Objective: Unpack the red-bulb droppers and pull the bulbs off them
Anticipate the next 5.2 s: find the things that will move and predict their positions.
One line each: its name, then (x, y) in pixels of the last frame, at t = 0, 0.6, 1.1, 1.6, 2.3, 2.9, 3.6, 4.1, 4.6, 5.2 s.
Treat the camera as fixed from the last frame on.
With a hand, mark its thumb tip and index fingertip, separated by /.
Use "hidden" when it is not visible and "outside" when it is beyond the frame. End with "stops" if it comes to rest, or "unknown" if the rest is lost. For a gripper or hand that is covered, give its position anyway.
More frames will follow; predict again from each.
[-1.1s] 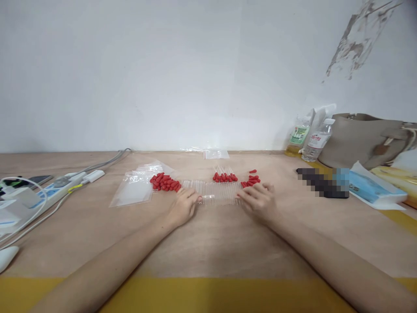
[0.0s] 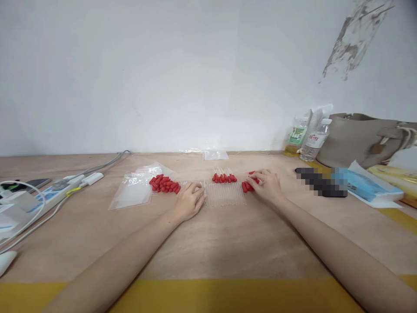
red rubber bulb: (234, 178) (233, 177) (222, 192) (221, 207) (222, 212) (226, 212) (255, 172) (253, 173) hidden hidden
clear glass dropper tube: hidden (229, 170) (211, 186) (215, 205) (216, 212) (218, 212) (208, 184) (208, 190) hidden hidden
clear glass dropper tube: hidden hidden hidden hidden hidden hidden (231, 170) (231, 170) (231, 171) (221, 168)
left hand: (205, 196)/(206, 190) (202, 198)/(203, 192) (201, 195)/(207, 185) (209, 205)/(214, 199) (214, 214)/(214, 213) (212, 212)/(209, 218) (205, 188)/(209, 189) (213, 201)/(212, 197) (210, 205)/(213, 194) (205, 197)/(208, 184)
right hand: (249, 179)/(249, 181) (233, 177)/(236, 182) (229, 193)/(227, 194) (220, 210)/(219, 206) (221, 214)/(224, 212) (232, 210)/(226, 208) (259, 172)/(260, 172) (260, 171)/(257, 174) (236, 176)/(239, 179) (230, 176)/(233, 178)

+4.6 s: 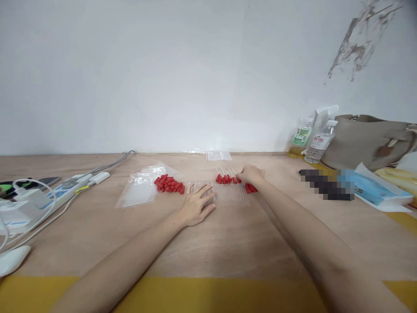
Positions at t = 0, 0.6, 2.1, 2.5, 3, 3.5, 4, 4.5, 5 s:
red rubber bulb: (238, 179) (235, 177) (229, 210) (260, 172) (259, 173) (256, 174) hidden hidden hidden
clear glass dropper tube: (235, 172) (225, 169) (222, 209) (200, 184) (209, 188) (211, 192) hidden hidden hidden
red rubber bulb: hidden hidden (235, 180) (235, 180) (235, 180) (235, 180) (235, 180) (237, 175) (234, 203)
clear glass dropper tube: hidden hidden hidden hidden (231, 172) (231, 172) (231, 172) (234, 166) (225, 201)
left hand: (214, 205)/(217, 195) (209, 197)/(212, 184) (213, 208)/(217, 210) (200, 188)/(205, 186) (207, 192)/(211, 191) (212, 197)/(213, 190) (210, 199)/(210, 192) (209, 198)/(210, 188) (219, 204)/(226, 197)
right hand: (239, 177)/(242, 180) (234, 176)/(236, 178) (235, 210)/(228, 207) (260, 176)/(256, 171) (263, 174)/(264, 173) (266, 172)/(263, 175) (238, 176)/(241, 179) (238, 173)/(240, 177) (234, 203)/(230, 198)

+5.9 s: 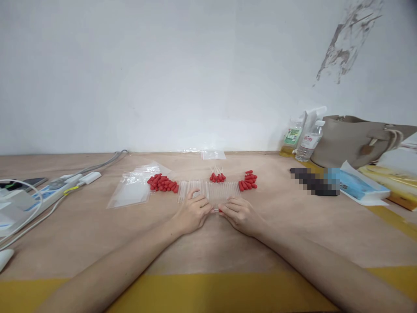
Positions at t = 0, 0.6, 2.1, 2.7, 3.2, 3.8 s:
red rubber bulb: (220, 210) (238, 197) (246, 177) hidden hidden hidden
clear glass dropper tube: (215, 210) (206, 195) (205, 190) hidden hidden hidden
red rubber bulb: hidden hidden (223, 177) (222, 177) (224, 183) (219, 205)
clear glass dropper tube: hidden hidden hidden (220, 170) (215, 180) (214, 205)
left hand: (212, 209)/(210, 211) (202, 195)/(203, 196) (206, 198)/(206, 192) (204, 196)/(204, 186) (205, 196)/(207, 182) (214, 205)/(212, 205)
right hand: (222, 212)/(218, 211) (239, 199)/(234, 194) (242, 168)/(243, 170) (223, 174)/(227, 178) (225, 185)/(229, 187) (220, 207)/(219, 205)

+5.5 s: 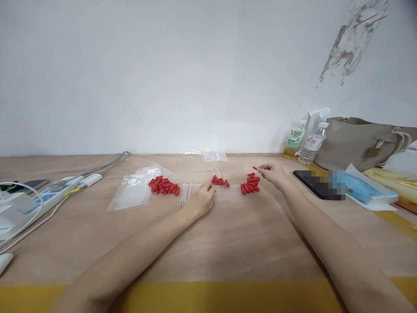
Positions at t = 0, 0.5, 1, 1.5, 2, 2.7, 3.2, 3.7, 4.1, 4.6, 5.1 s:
clear glass dropper tube: (212, 185) (211, 195) hidden hidden hidden hidden hidden hidden hidden hidden hidden
red rubber bulb: (227, 183) (227, 183) (227, 183) (227, 183) (228, 203) (221, 215) (224, 214) (228, 207) (260, 167) (256, 175) (255, 175)
clear glass dropper tube: hidden hidden (224, 176) (224, 176) (218, 200) (216, 214) (216, 214) (217, 208) (209, 188) (214, 192) hidden
left hand: (212, 193)/(215, 195) (214, 208)/(214, 197) (206, 206)/(207, 198) (205, 206)/(207, 199) (206, 205)/(213, 196) (212, 214)/(211, 214) (210, 214)/(208, 218) (203, 207)/(204, 213) (207, 193)/(212, 191) (225, 205)/(222, 201) (219, 209)/(218, 198)
right hand: (257, 169)/(257, 169) (258, 172)/(257, 175) (234, 173)/(237, 178) (227, 181)/(229, 183) (226, 201)/(226, 203) (221, 215)/(223, 214) (226, 215)/(225, 212) (236, 204)/(231, 202) (259, 170)/(256, 167) (256, 174)/(258, 174) (257, 169)/(258, 173)

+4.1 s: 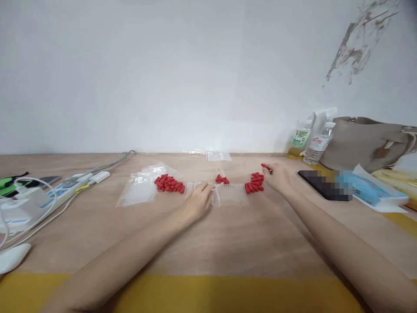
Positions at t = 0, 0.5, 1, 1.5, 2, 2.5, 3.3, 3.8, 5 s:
red rubber bulb: (265, 166) (260, 174) (258, 175) hidden hidden hidden hidden hidden hidden
red rubber bulb: (226, 181) (226, 181) (226, 181) (226, 181) (227, 176) (233, 205) (232, 208) (237, 204) (257, 175)
clear glass dropper tube: hidden hidden hidden (222, 173) (223, 169) (225, 202) (226, 207) (227, 204) (222, 191)
left hand: (211, 191)/(216, 189) (229, 203)/(226, 199) (222, 207)/(222, 197) (223, 207)/(219, 192) (220, 204)/(213, 182) (223, 204)/(227, 200) (224, 207)/(220, 208) (221, 203)/(216, 205) (230, 201)/(226, 203)
right hand: (263, 169)/(260, 167) (260, 173)/(261, 174) (261, 168)/(261, 172) (236, 173)/(238, 176) (225, 174)/(230, 178) (232, 206)/(230, 206) (231, 208)/(234, 208) (244, 203)/(238, 202) (259, 175)/(260, 175)

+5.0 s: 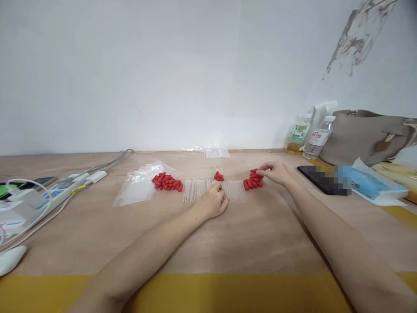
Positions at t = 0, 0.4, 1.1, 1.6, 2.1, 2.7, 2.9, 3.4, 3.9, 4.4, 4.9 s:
red rubber bulb: hidden (221, 178) (218, 175) (225, 176) (229, 194) (227, 207) (227, 208) (230, 206) (259, 164) (254, 171) hidden
clear glass dropper tube: hidden hidden (217, 168) (217, 172) (219, 193) (221, 206) (221, 207) (222, 206) (215, 185) (224, 191) (225, 194)
left hand: (228, 198)/(225, 200) (221, 199)/(221, 192) (208, 198)/(210, 192) (209, 198)/(211, 191) (213, 198)/(219, 188) (218, 206)/(218, 207) (218, 208)/(218, 210) (218, 207)/(218, 209) (207, 193)/(215, 186) (224, 200)/(230, 200) (226, 202)/(229, 196)
right hand: (258, 172)/(259, 171) (260, 165)/(261, 168) (216, 174)/(221, 175) (225, 173)/(229, 178) (230, 194)/(232, 195) (226, 208)/(227, 207) (228, 209)/(229, 209) (236, 206)/(228, 205) (259, 168)/(255, 166) (256, 173)/(255, 175) (229, 177)/(233, 180)

